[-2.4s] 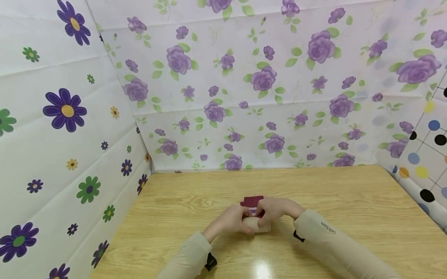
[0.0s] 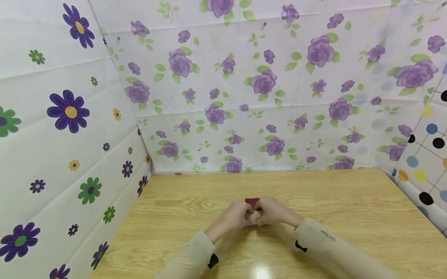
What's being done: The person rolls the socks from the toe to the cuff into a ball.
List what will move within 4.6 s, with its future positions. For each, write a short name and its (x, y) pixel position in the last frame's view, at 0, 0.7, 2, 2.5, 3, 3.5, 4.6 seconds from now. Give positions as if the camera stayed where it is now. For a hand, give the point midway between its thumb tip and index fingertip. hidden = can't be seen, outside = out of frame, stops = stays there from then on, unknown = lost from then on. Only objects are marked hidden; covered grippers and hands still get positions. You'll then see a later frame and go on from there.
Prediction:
right hand: (254, 218) (259, 219) (256, 218) (255, 214) (254, 209) (255, 200) (257, 207)

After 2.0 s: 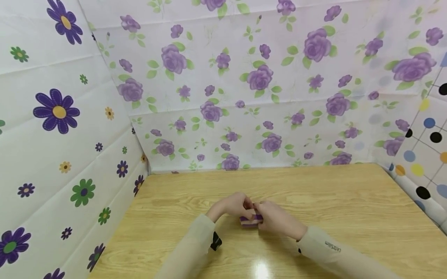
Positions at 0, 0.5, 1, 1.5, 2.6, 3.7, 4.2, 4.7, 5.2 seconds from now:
maroon and beige striped socks: (252, 218) (253, 212) (255, 209) (257, 206) (256, 205) (259, 198) (257, 192) (257, 190) (254, 190)
left hand: (251, 213) (251, 206) (250, 209) (251, 206) (249, 205) (254, 189) (254, 188) (248, 181) (244, 182)
right hand: (253, 216) (253, 212) (252, 207) (252, 198) (254, 205) (255, 199) (254, 191) (258, 178) (252, 190)

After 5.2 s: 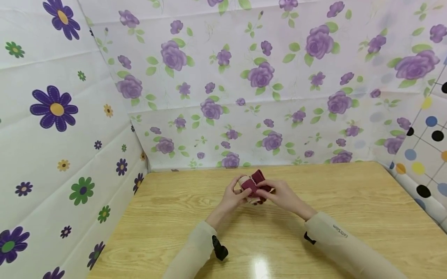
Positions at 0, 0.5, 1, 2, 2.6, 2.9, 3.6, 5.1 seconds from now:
maroon and beige striped socks: (254, 188) (257, 193) (256, 192) (254, 188) (251, 191) (251, 187) (252, 182) (260, 205)
left hand: (245, 181) (248, 182) (249, 182) (248, 183) (243, 185) (247, 187) (248, 177) (258, 199)
right hand: (253, 189) (256, 189) (257, 186) (260, 177) (246, 191) (248, 184) (249, 189) (256, 180)

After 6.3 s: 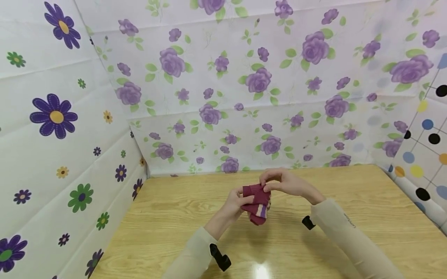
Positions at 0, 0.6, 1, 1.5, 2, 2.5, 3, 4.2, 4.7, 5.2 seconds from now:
maroon and beige striped socks: (257, 203) (240, 180) (246, 178) (255, 180) (249, 185) (247, 183) (251, 180) (256, 199) (265, 200) (271, 195)
left hand: (253, 192) (235, 173) (239, 171) (242, 181) (244, 181) (242, 177) (244, 177) (252, 196) (256, 196) (260, 191)
right hand: (259, 184) (248, 200) (250, 181) (260, 182) (255, 190) (253, 190) (260, 184) (253, 191) (260, 199) (267, 194)

